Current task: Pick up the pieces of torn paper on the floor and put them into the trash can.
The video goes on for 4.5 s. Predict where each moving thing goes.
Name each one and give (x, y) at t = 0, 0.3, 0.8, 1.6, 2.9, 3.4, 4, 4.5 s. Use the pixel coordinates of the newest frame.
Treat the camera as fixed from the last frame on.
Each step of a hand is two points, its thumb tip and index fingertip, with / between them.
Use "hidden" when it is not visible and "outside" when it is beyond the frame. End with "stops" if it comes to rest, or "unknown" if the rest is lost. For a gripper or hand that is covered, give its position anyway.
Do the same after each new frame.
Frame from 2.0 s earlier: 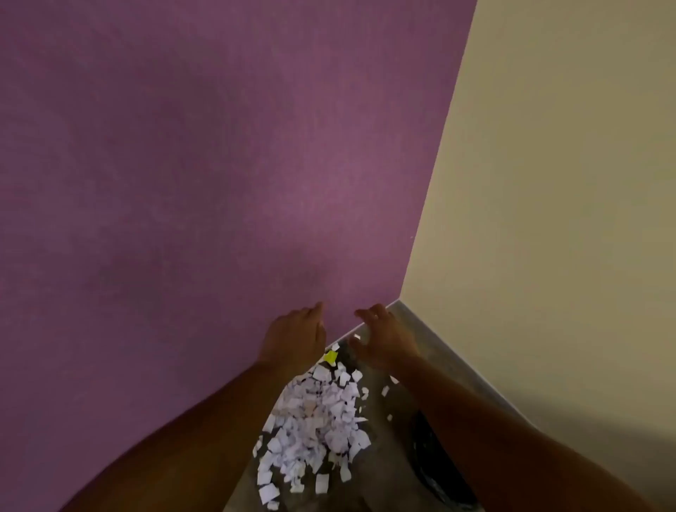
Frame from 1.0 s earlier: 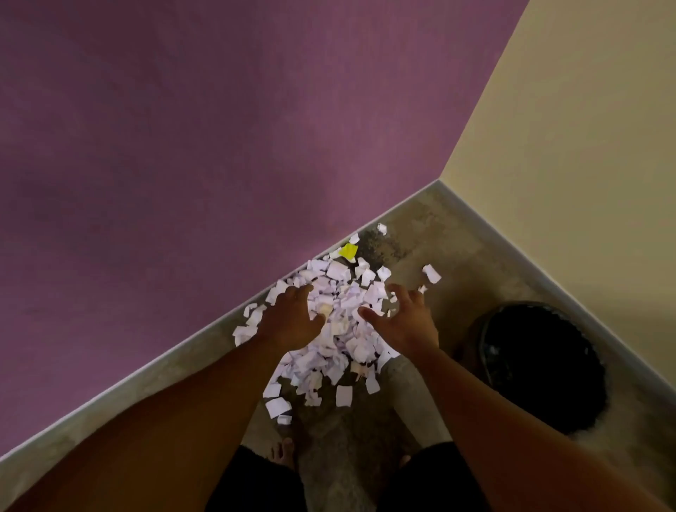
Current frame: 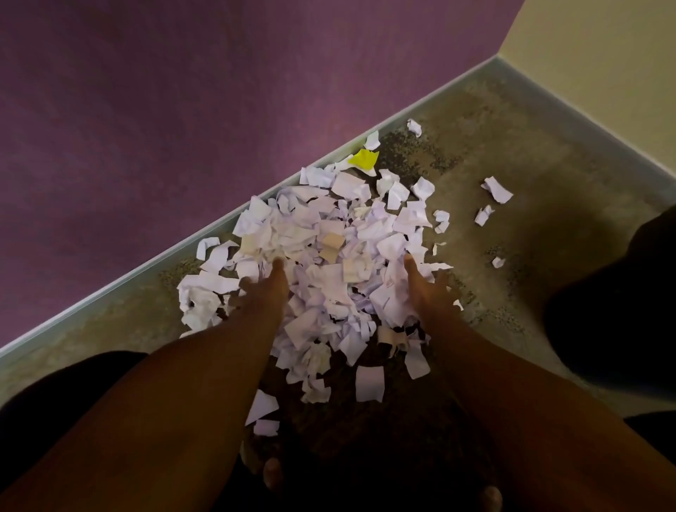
handful of torn white paper: (340, 290) (344, 287) (342, 263) (390, 229) outside outside outside hidden
left hand: (284, 258)/(247, 287) (304, 257)/(285, 270) (326, 260)/(318, 260) (373, 235)/(373, 226) outside outside outside outside
right hand: (404, 255)/(437, 272) (385, 252)/(408, 261) (342, 256)/(355, 255) (386, 239)/(373, 242) outside outside outside outside

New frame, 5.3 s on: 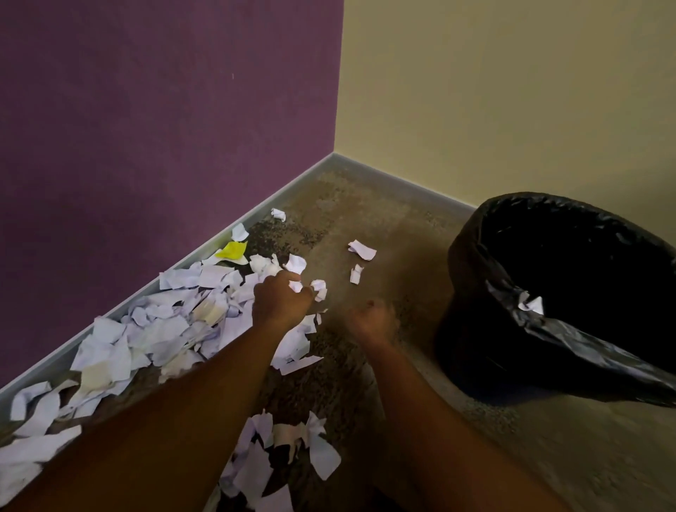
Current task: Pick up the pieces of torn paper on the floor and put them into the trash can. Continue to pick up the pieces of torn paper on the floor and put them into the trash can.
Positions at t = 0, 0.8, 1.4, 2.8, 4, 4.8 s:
handful of torn white paper: (227, 315) (248, 304) (236, 306) (392, 194) (662, 221) hidden
left hand: (310, 284)/(300, 279) (215, 296)/(179, 301) (224, 303)/(227, 299) (381, 154)/(370, 141) (652, 179)/(637, 177) (503, 181)/(512, 164)
right hand: (350, 303)/(365, 302) (266, 312)/(295, 293) (246, 302)/(247, 295) (407, 170)/(391, 161) (671, 195)/(657, 189) (528, 205)/(529, 191)

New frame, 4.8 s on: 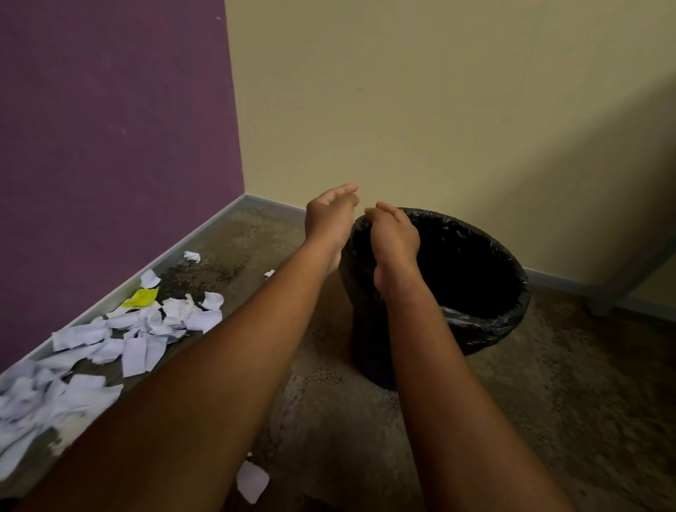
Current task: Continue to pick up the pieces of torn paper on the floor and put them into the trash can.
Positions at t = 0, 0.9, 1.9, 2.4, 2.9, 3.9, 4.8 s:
handful of torn white paper: outside outside outside outside (87, 474) (187, 277) (377, 226)
left hand: (353, 198)/(358, 185) (179, 412)/(173, 410) outside outside (66, 511)/(60, 472) (169, 307)/(168, 279) (367, 240)/(361, 227)
right hand: (370, 213)/(373, 204) (197, 484)/(210, 430) outside/(92, 506) outside (80, 490)/(62, 452) (192, 285)/(178, 240) (391, 230)/(386, 193)

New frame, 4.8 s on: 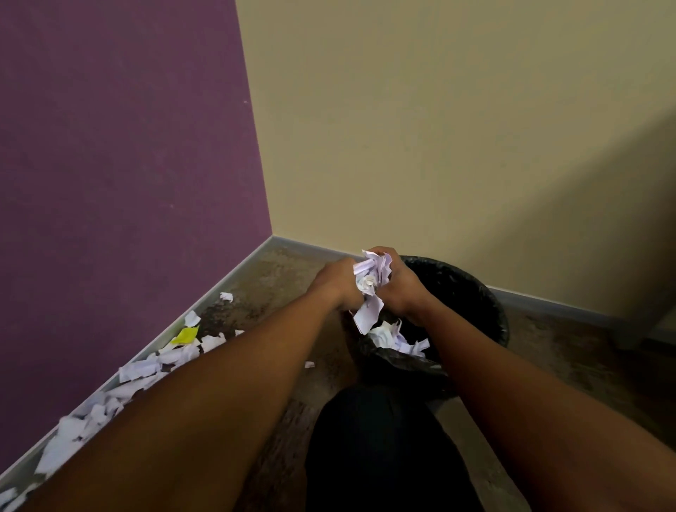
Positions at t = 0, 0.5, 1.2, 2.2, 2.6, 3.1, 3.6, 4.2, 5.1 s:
handful of torn white paper: (371, 280) (403, 314) hidden hidden hidden hidden hidden hidden hidden
left hand: (356, 297)/(352, 285) (393, 310)/(384, 265) (296, 308)/(290, 277) outside/(142, 500) outside outside outside outside outside
right hand: (376, 288)/(372, 256) (413, 318)/(422, 273) (301, 309)/(315, 278) (189, 465)/(196, 453) outside outside outside (123, 475)/(161, 432) outside/(109, 485)

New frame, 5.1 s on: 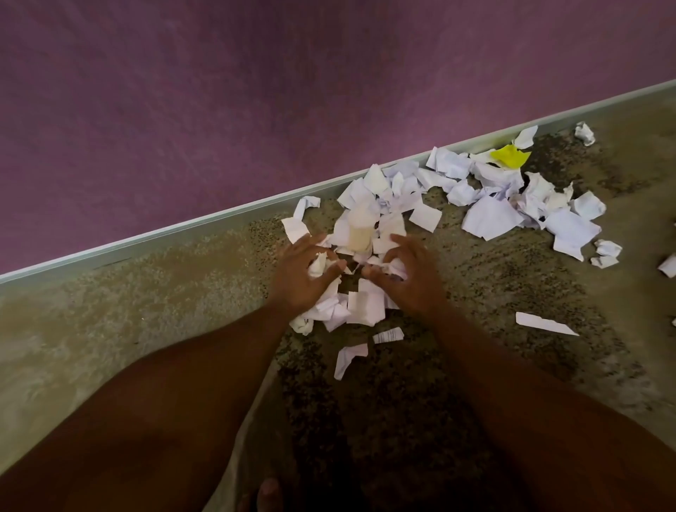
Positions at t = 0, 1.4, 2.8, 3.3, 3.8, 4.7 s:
handful of torn white paper: (349, 287) (342, 328) (518, 204) outside outside outside
left hand: (342, 260)/(335, 253) (341, 336)/(336, 312) (498, 213)/(500, 172) outside outside unknown
right hand: (366, 270)/(385, 261) (362, 335)/(346, 309) (531, 227)/(540, 192) outside unknown

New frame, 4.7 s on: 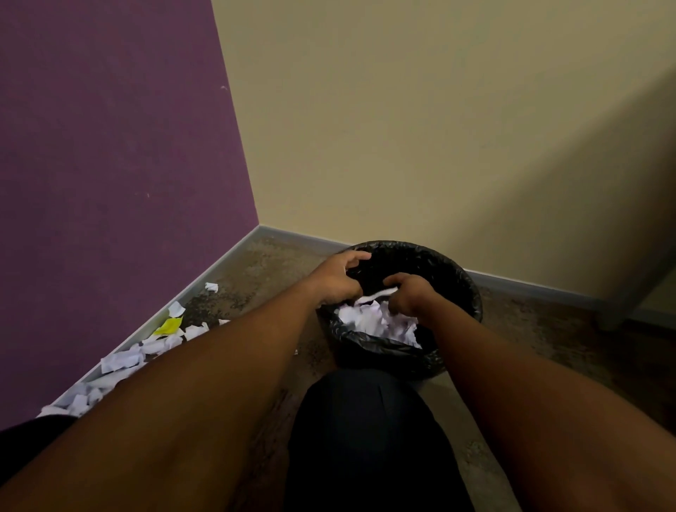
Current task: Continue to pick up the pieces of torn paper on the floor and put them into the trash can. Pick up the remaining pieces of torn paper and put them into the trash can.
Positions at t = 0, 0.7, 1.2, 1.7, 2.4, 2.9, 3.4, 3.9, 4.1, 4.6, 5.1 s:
handful of torn white paper: (59, 422) (59, 422) (59, 422) (59, 422) (59, 422) (59, 422) (59, 422) (59, 422) (62, 415) (55, 426) (44, 467)
narrow white paper strip: (227, 413) (227, 413) (227, 413) (227, 413) (181, 430) (144, 455) (115, 453) (94, 465) (94, 465) (94, 465) hidden
left hand: (357, 296)/(369, 256) (251, 284)/(262, 259) (166, 343)/(174, 324) (123, 455)/(129, 452) outside outside (65, 483)/(58, 482) (29, 476)/outside (44, 469)/outside (50, 464)/outside (30, 463)/outside
right hand: (393, 305)/(385, 286) (270, 282)/(271, 267) (197, 339)/(203, 328) (193, 404)/(205, 398) (178, 440)/(182, 432) (146, 464)/(145, 452) (114, 463)/(111, 449) (65, 438)/(94, 407) (38, 442)/(80, 394) (46, 440)/(69, 408) (46, 475)/(55, 456)

